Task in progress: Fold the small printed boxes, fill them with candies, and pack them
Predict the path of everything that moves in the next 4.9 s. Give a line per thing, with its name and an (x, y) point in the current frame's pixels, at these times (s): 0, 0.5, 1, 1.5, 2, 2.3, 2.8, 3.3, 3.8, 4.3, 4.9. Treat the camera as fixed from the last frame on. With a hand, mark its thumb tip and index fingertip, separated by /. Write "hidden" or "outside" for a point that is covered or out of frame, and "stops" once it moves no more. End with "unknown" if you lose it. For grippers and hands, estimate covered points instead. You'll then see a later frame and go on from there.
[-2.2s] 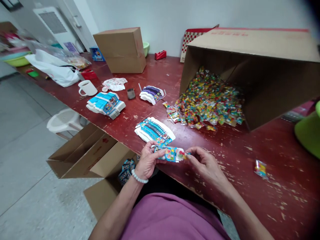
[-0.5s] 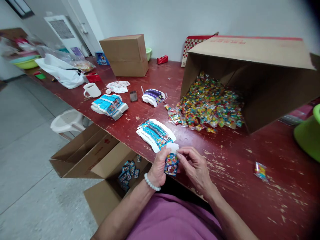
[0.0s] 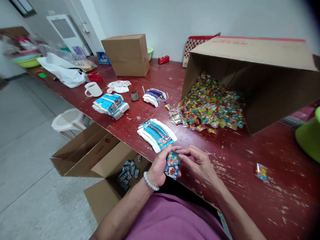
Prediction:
small blue printed candy box: (173, 165) (173, 167) (170, 163) (129, 159) hidden hidden hidden hidden hidden hidden hidden
small blue printed candy box: (166, 141) (166, 141) (166, 141) (166, 141) (165, 144) (167, 169) (169, 162) (171, 157) (173, 166) stops
left hand: (172, 146)/(181, 147) (173, 148)/(182, 149) (170, 146)/(174, 146) (134, 159)/(132, 152) (153, 149)/(152, 140) (168, 174)/(183, 172) (178, 166)/(178, 165) (174, 159)/(166, 142) (175, 157)/(173, 149) (167, 148)/(178, 150) (170, 148)/(181, 149)
right hand: (180, 155)/(178, 155) (178, 154)/(178, 158) (170, 170)/(168, 149) (165, 143)/(172, 132) (174, 139)/(178, 141) (175, 148)/(174, 150) (174, 158)/(171, 157) (177, 151)/(181, 142) (179, 152)/(178, 148) (177, 155)/(176, 160) (177, 156)/(176, 159)

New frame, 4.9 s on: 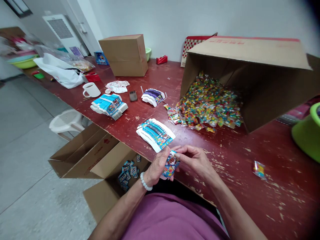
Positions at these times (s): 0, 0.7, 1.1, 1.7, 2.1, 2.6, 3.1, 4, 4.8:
small blue printed candy box: (170, 165) (171, 164) (179, 162) (166, 174) (158, 194) (170, 168) stops
clear packet of yellow-orange candies: hidden hidden hidden (206, 130) (204, 131) (179, 159) hidden hidden hidden
left hand: (169, 147)/(180, 148) (171, 144)/(183, 149) (183, 159)/(181, 150) (168, 174)/(163, 166) (159, 201)/(162, 192) (174, 172)/(176, 165) (174, 165)/(178, 157) (169, 152)/(173, 149) (166, 148)/(179, 151)
right hand: (176, 155)/(175, 158) (178, 156)/(174, 158) (204, 133)/(203, 131) (213, 137)/(211, 136) (205, 133)/(208, 132) (182, 157)/(178, 156) (179, 160)/(175, 160) (175, 157)/(173, 152) (172, 157)/(176, 160)

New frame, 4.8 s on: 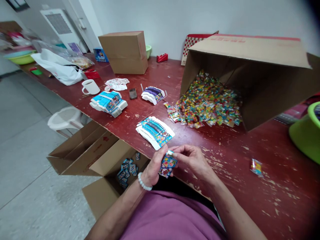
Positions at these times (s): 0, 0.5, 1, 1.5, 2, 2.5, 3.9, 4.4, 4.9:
small blue printed candy box: (168, 165) (163, 162) (141, 162) hidden hidden hidden hidden hidden hidden
small blue printed candy box: (163, 137) (163, 137) (163, 137) (162, 138) (163, 164) (164, 160) (169, 163) (169, 166) (167, 166)
left hand: (166, 145)/(178, 148) (164, 147)/(171, 145) (139, 149)/(144, 149) (138, 148)/(138, 142) (165, 170)/(176, 172) (174, 163)/(177, 161) (170, 151)/(168, 146) (168, 146)/(180, 149) (169, 147)/(178, 147)
right hand: (171, 153)/(175, 157) (162, 174)/(164, 151) (157, 156)/(160, 137) (167, 135)/(173, 134) (171, 145)/(169, 146) (169, 156)/(165, 154) (176, 151)/(177, 152) (172, 152)/(172, 152) (172, 156)/(171, 159)

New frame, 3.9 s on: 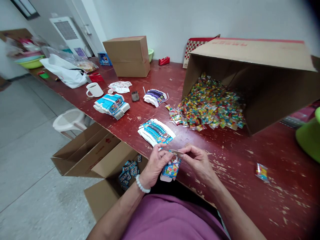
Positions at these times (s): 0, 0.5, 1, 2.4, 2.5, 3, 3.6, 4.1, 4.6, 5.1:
small blue printed candy box: (171, 167) (171, 170) (169, 169) (167, 159) (169, 158) (175, 172) (169, 170) (168, 170) (168, 161) (167, 163)
clear packet of yellow and red candies: hidden hidden hidden (193, 144) (189, 148) (183, 157) (181, 156) (183, 155) (178, 156) (179, 159)
left hand: (172, 154)/(170, 149) (170, 149)/(182, 152) (171, 150)/(180, 150) (168, 158)/(168, 151) (169, 158)/(169, 151) (178, 177)/(180, 163) (173, 176)/(177, 158) (173, 176)/(176, 159) (179, 159)/(171, 148) (179, 160)/(174, 153)
right hand: (178, 154)/(179, 155) (175, 155)/(174, 155) (175, 159)/(174, 162) (198, 144)/(200, 145) (194, 147)/(196, 148) (188, 152)/(191, 155) (187, 153)/(189, 155) (189, 152)/(190, 154) (185, 153)/(187, 155) (185, 159)/(182, 157)

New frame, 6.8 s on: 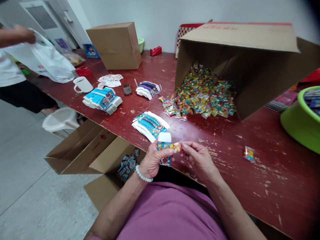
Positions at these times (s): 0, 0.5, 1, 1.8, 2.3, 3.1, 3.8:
small blue printed candy box: (165, 152) (163, 150) (156, 149) (162, 150) (168, 155) (169, 157) (164, 159)
clear packet of yellow and red candies: (175, 147) (221, 152) (231, 155) stops
clear packet of green and orange candies: hidden hidden hidden (185, 126) (174, 145) (175, 145) hidden
left hand: (177, 150)/(172, 141) (170, 146)/(168, 141) (163, 145)/(161, 141) (170, 149)/(167, 143) (177, 157)/(175, 150) (177, 160)/(177, 151) (164, 144)/(170, 137)
right hand: (182, 145)/(180, 145) (225, 142)/(225, 141) (184, 121)/(183, 119) (185, 128)/(187, 129) (177, 144)/(174, 138) (178, 140)/(178, 139) (169, 149)/(170, 149)

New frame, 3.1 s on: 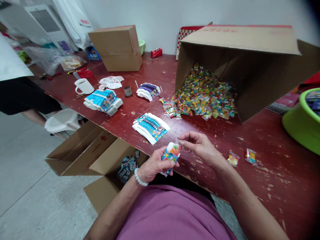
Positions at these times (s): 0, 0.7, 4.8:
left hand: (177, 163)/(178, 154) (165, 146)/(171, 140) unknown
right hand: (179, 143)/(178, 142) (170, 151)/(170, 152) unknown

